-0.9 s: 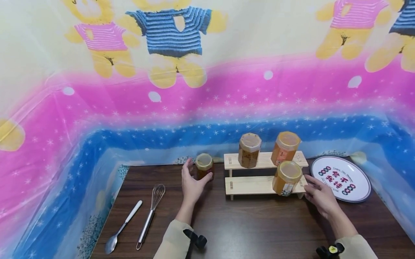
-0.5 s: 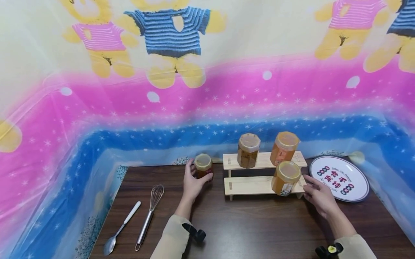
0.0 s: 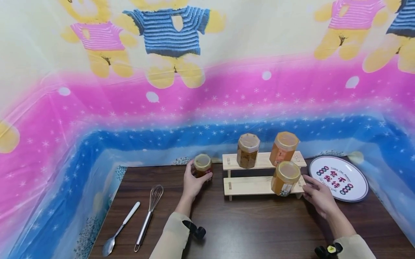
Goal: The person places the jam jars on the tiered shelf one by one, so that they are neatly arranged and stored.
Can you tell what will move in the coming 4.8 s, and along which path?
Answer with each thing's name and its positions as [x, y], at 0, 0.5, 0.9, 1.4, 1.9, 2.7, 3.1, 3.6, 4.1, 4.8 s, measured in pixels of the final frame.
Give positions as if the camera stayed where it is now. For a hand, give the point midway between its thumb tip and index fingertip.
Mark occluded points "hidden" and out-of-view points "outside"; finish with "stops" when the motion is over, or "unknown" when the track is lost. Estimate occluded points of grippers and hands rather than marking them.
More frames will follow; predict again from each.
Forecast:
small amber jam jar with gold lid: [202, 166] [202, 166] [202, 166] [202, 165] [203, 166] [224, 171] [237, 174] [247, 175] stops
left hand: [201, 164] [201, 164] [201, 164] [200, 163] [202, 164] [222, 168] [234, 171] [243, 172] stops

